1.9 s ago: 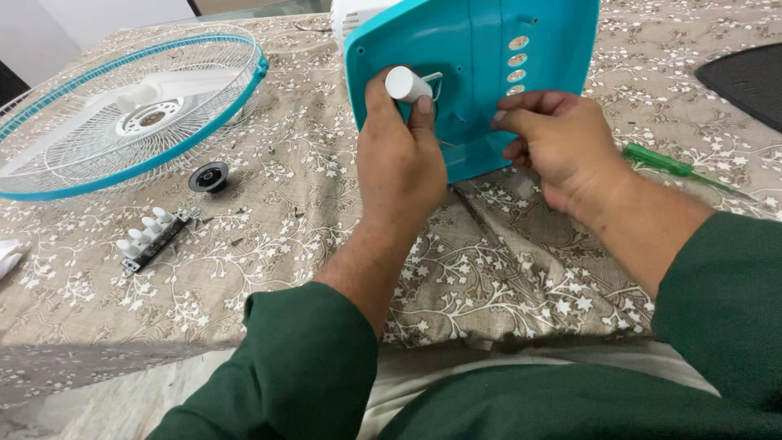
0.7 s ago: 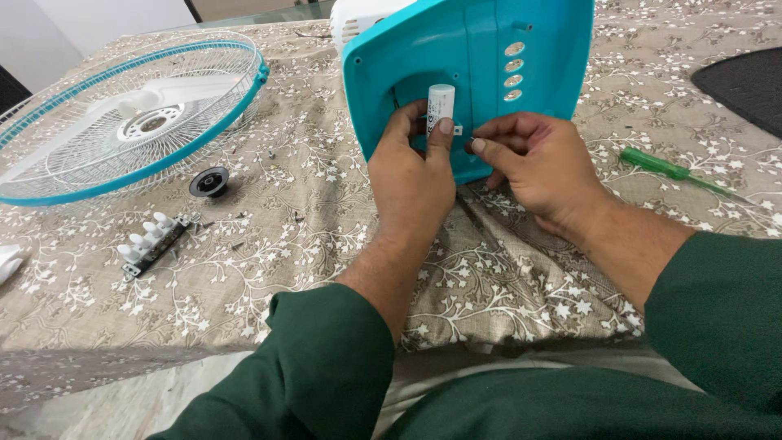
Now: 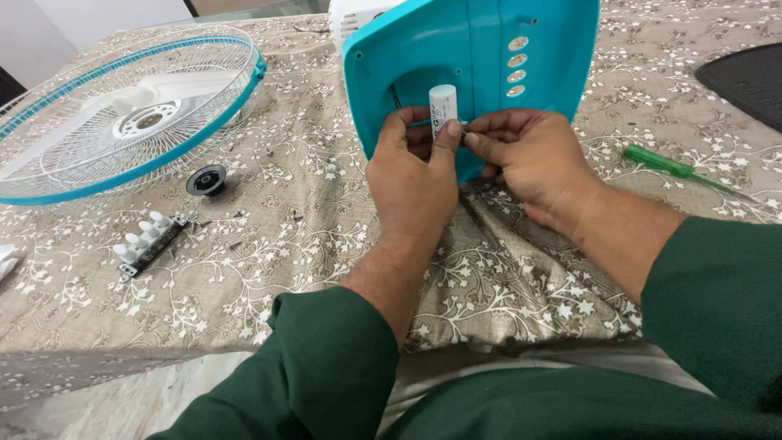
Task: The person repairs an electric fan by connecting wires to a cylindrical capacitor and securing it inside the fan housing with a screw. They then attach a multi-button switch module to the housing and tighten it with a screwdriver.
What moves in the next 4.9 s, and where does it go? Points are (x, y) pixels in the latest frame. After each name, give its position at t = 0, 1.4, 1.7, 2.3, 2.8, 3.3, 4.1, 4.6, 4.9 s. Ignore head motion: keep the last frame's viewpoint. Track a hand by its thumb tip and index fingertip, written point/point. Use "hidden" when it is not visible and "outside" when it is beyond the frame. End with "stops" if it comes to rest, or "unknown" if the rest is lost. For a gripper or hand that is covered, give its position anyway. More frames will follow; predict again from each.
green screwdriver: (679, 170) (679, 170) (679, 170) (666, 157) (656, 147) (521, 139) (528, 145) (528, 149) (522, 151)
right hand: (471, 135)/(468, 133) (467, 130)/(465, 129) (467, 129)/(464, 129) (505, 140)/(505, 129) (663, 163)/(690, 151) (535, 143)/(542, 132) (533, 146)/(542, 138) (528, 148)/(538, 140) (518, 154)/(532, 156)

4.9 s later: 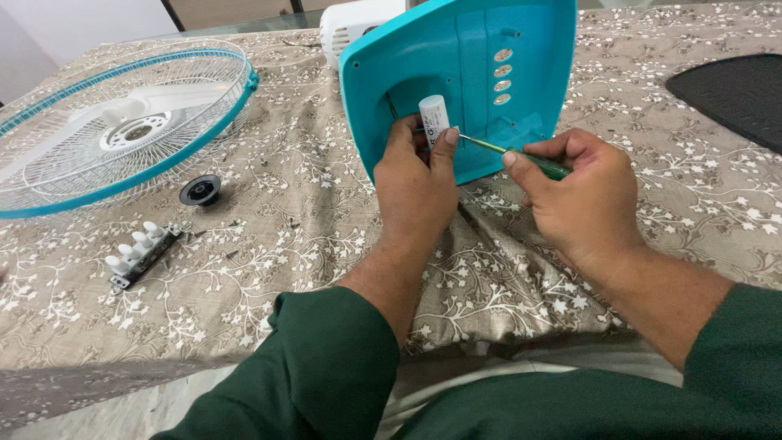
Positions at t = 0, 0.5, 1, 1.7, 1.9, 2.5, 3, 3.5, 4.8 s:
white cylindrical capacitor: (434, 119) (435, 117) (434, 117) (432, 117) (433, 117) (433, 119) (434, 116) (431, 117) (438, 154)
green screwdriver: (516, 155) (496, 158) (496, 171) (491, 170) (488, 172) (488, 173) (492, 180) (491, 187) (485, 179)
left hand: (453, 130)/(429, 122) (451, 130)/(429, 120) (451, 129)/(429, 120) (451, 129)/(426, 119) (452, 130)/(427, 120) (452, 129)/(427, 119) (452, 128)/(431, 118) (452, 127)/(425, 117) (444, 145)/(410, 109)
right hand: (510, 159)/(523, 161) (505, 157)/(503, 160) (490, 153)/(487, 180) (481, 146)/(483, 173) (481, 148)/(479, 169) (481, 145)/(474, 165) (468, 148)/(473, 165) (473, 140)/(463, 148) (480, 157)/(472, 168)

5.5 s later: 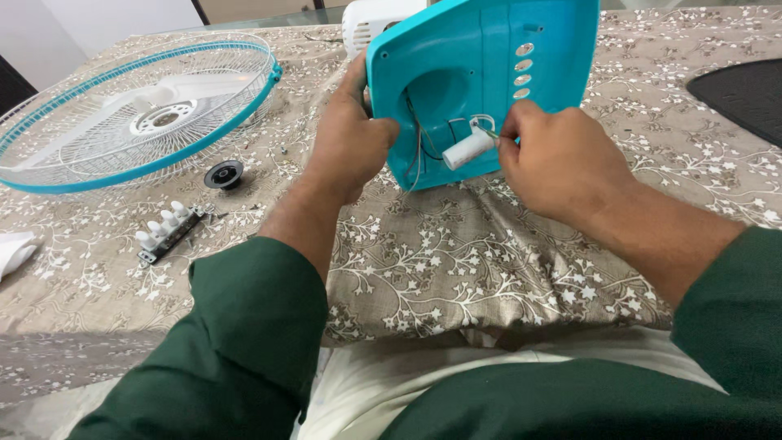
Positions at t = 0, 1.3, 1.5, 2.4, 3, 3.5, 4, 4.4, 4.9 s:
green screwdriver: (500, 138) (530, 156) (495, 141) (524, 174) (510, 149) (525, 146) (527, 146) (505, 143) (502, 156)
right hand: (505, 144)/(517, 141) (506, 129)/(503, 144) (497, 150)/(508, 157) (504, 137)/(495, 143) (500, 156)/(505, 146) (507, 149)/(515, 134) (511, 151)/(516, 137) (502, 148)/(507, 158) (500, 145)/(489, 155)

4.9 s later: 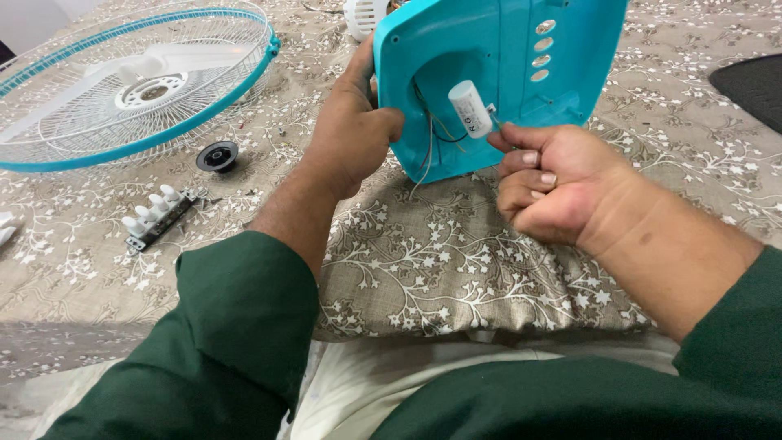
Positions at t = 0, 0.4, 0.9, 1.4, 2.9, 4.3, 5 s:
green screwdriver: (511, 141) (537, 156) (686, 152) (666, 160) (670, 164) (666, 182) (666, 182)
bundle of colored wires: (429, 134) (429, 134) (430, 136) (431, 116) (430, 131) (416, 126) (412, 146)
left hand: (400, 125)/(390, 27) (407, 136)/(376, 43) (411, 167)/(398, 170) (461, 139)/(469, 146) (411, 141)/(434, 155) (404, 165)/(417, 174) (404, 203)/(419, 216)
right hand: (510, 129)/(497, 139) (522, 127)/(508, 147) (660, 161)/(686, 147) (643, 172)/(670, 158) (610, 167)/(643, 137) (418, 152)/(438, 120) (427, 202)/(440, 201)

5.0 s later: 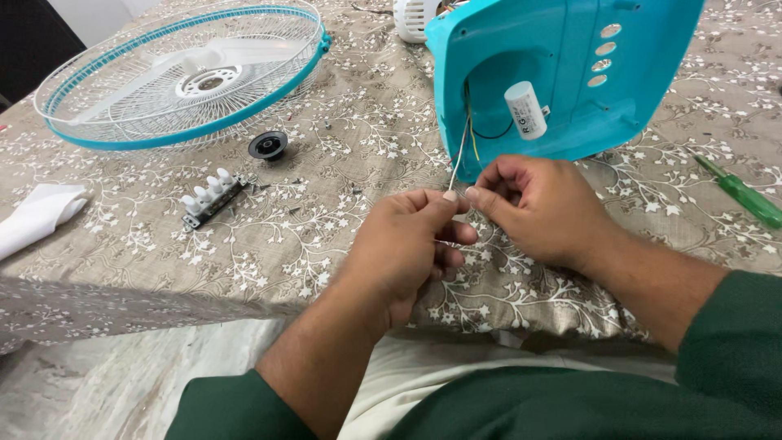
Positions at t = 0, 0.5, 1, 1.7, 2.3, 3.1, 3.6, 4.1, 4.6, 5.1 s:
black switch module with white buttons: (213, 199) (213, 199) (213, 199) (213, 199) (213, 199) (213, 199) (213, 199) (220, 188) (194, 145) (571, 173)
bundle of colored wires: (466, 141) (477, 119) (503, 64) (521, 77) (570, 72) (574, 72) (564, 83) (573, 82) stops
left hand: (452, 197)/(466, 211) (479, 159)/(494, 173) (520, 79)/(542, 98) (515, 134)/(523, 147) (566, 151)/(535, 104) (457, 127)/(443, 87) (436, 145)/(414, 117) (236, 194)/(204, 158) (199, 148)/(171, 120) (555, 171)/(549, 156)
right hand: (473, 198)/(486, 198) (508, 136)/(498, 168) (501, 16)/(504, 90) (545, 94)/(540, 125) (612, 82)/(620, 95) (623, 75)/(642, 81) (592, 109)/(607, 102) (608, 144)/(619, 134) (597, 186)/(610, 186) (652, 143)/(633, 157)

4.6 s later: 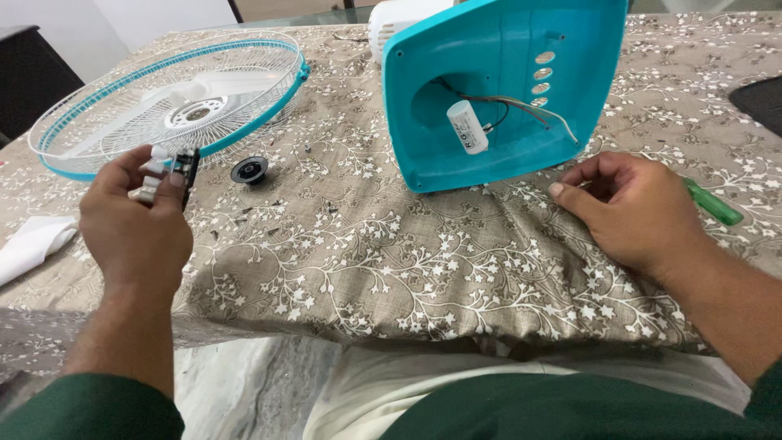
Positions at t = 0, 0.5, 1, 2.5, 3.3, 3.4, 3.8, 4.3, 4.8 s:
black switch module with white buttons: (171, 176) (522, 184) (615, 195) (637, 171) (622, 144) (612, 149) (619, 142) (610, 99) (620, 138)
left hand: (177, 178)/(150, 153) (506, 182)/(504, 168) (563, 174)/(566, 182) (586, 176)/(583, 208) (605, 154)/(601, 154) (604, 150)/(596, 155) (611, 139)/(560, 131) (602, 138)/(573, 142) (621, 161)/(589, 164)
right hand: (556, 194)/(569, 194) (601, 152)/(587, 165) (659, 165)/(627, 181) (657, 175)/(630, 171) (643, 159)/(609, 155) (641, 161)/(602, 169) (650, 145)/(622, 166) (643, 99)/(621, 96) (631, 135)/(597, 157)

